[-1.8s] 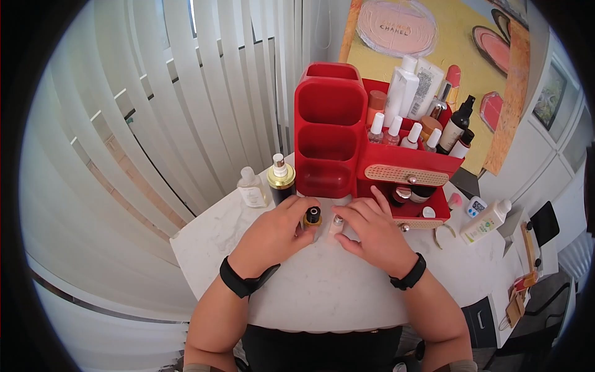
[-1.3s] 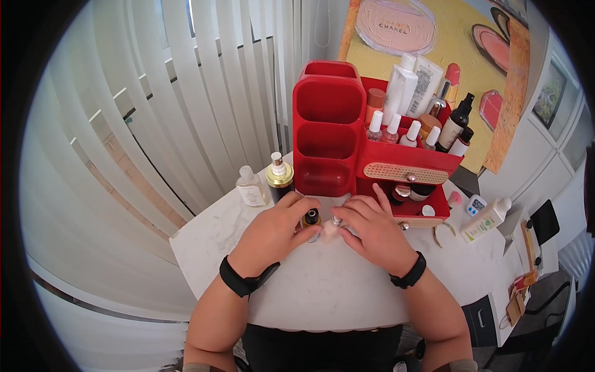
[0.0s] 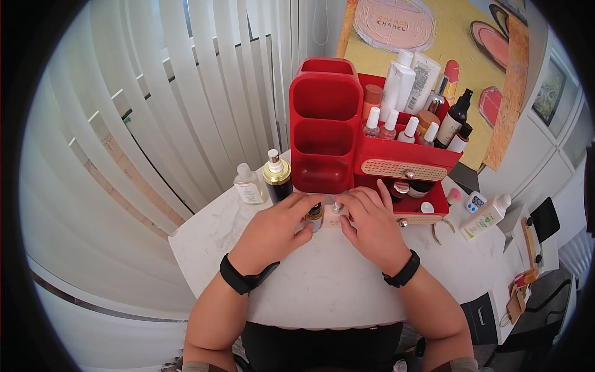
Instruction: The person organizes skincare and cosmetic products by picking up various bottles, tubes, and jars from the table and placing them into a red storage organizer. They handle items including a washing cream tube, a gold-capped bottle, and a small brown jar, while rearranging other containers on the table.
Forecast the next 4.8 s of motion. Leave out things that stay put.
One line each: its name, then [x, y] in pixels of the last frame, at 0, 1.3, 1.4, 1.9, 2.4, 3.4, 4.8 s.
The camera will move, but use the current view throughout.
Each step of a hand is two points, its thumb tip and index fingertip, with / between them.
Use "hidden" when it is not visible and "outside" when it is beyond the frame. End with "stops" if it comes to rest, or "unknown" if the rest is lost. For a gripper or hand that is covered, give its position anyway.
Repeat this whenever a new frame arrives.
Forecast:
small amber oil bottle with black cap: [315, 216] [336, 246] [336, 245] [336, 251] [335, 255] [333, 257] [332, 261]
left hand: [309, 226]/[321, 199] [340, 266]/[353, 210] [341, 266]/[350, 218] [341, 265]/[333, 246] [341, 273]/[332, 252] [340, 280]/[328, 257] [340, 281]/[329, 258]
right hand: [345, 218]/[342, 200] [337, 245]/[363, 242] [337, 244]/[364, 241] [331, 254]/[361, 245] [331, 256]/[357, 248] [329, 263]/[356, 251] [331, 266]/[359, 255]

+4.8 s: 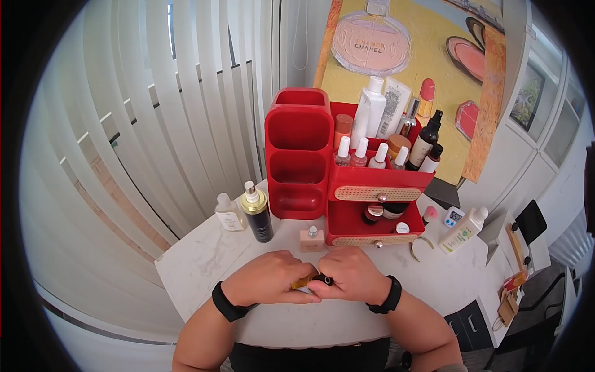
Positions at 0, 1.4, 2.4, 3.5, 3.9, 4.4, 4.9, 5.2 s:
right hand: [308, 288]/[334, 277] [310, 302]/[331, 285] [308, 291]/[336, 279] [310, 281]/[333, 268] stops

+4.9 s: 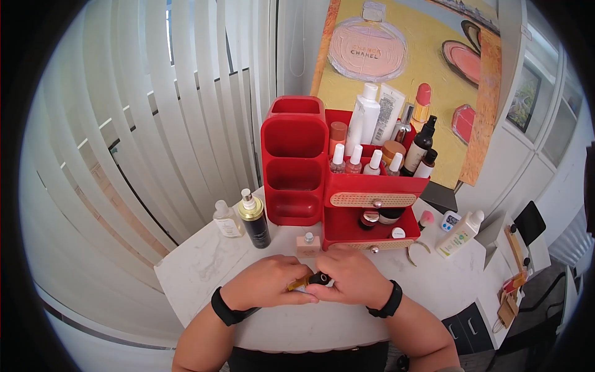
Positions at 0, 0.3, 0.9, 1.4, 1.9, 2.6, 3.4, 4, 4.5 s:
right hand: [305, 290]/[326, 275] [308, 289]/[328, 275] [308, 289]/[325, 275] [311, 285]/[325, 270] [314, 286]/[313, 269] [321, 282]/[310, 270] [314, 279]/[313, 265] [326, 275]/[317, 259] [315, 282]/[311, 261]

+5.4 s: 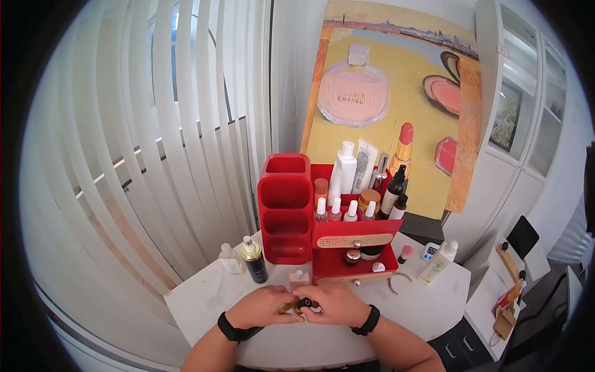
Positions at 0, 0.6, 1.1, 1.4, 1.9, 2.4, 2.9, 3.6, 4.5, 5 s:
right hand: [302, 311]/[298, 293] [298, 310]/[314, 301] [299, 311]/[313, 302] [299, 310]/[317, 302] [296, 307]/[313, 300] [305, 307]/[310, 296] [301, 307]/[308, 295] [302, 307]/[306, 291] [300, 304]/[315, 294] [304, 304]/[321, 298]

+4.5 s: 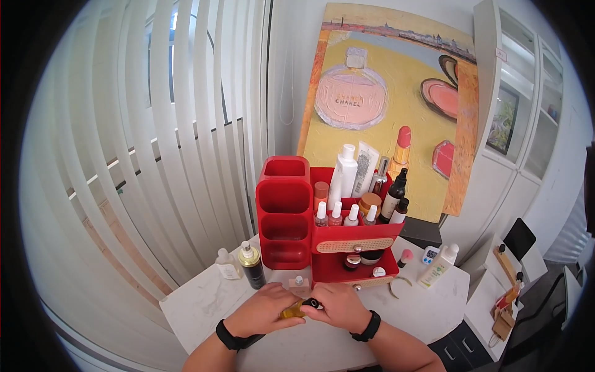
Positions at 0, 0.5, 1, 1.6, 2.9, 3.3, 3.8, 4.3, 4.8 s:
small amber oil bottle with black cap: [297, 310] [298, 312] [300, 309] [299, 304] [309, 301] [312, 303] [326, 283] [360, 189] [349, 196]
left hand: [304, 325]/[301, 307] [304, 328]/[300, 310] [305, 323]/[297, 307] [300, 320]/[301, 299] [300, 314]/[308, 294] [297, 313]/[310, 294] [287, 301]/[293, 296] [287, 303]/[290, 299] [287, 303]/[290, 300]
right hand: [301, 310]/[316, 300] [305, 311]/[323, 304] [306, 305]/[323, 302] [310, 303]/[311, 295] [321, 292]/[313, 282] [325, 290]/[317, 281] [349, 274]/[343, 265] [373, 177]/[367, 165] [356, 183]/[349, 176]

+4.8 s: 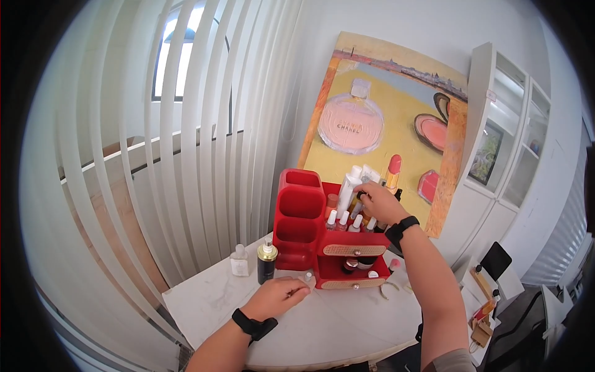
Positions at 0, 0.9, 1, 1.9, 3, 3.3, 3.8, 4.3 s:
square pink perfume bottle: [308, 281] [308, 281] [308, 281] hidden [339, 264] [335, 268] [330, 272] [330, 272]
right hand: [364, 196]/[358, 191] [357, 203]/[355, 193] [362, 199]/[360, 190] [313, 286]/[309, 273] [346, 267]/[347, 249] [342, 271]/[342, 251] [335, 276]/[333, 259] [336, 276]/[334, 262]

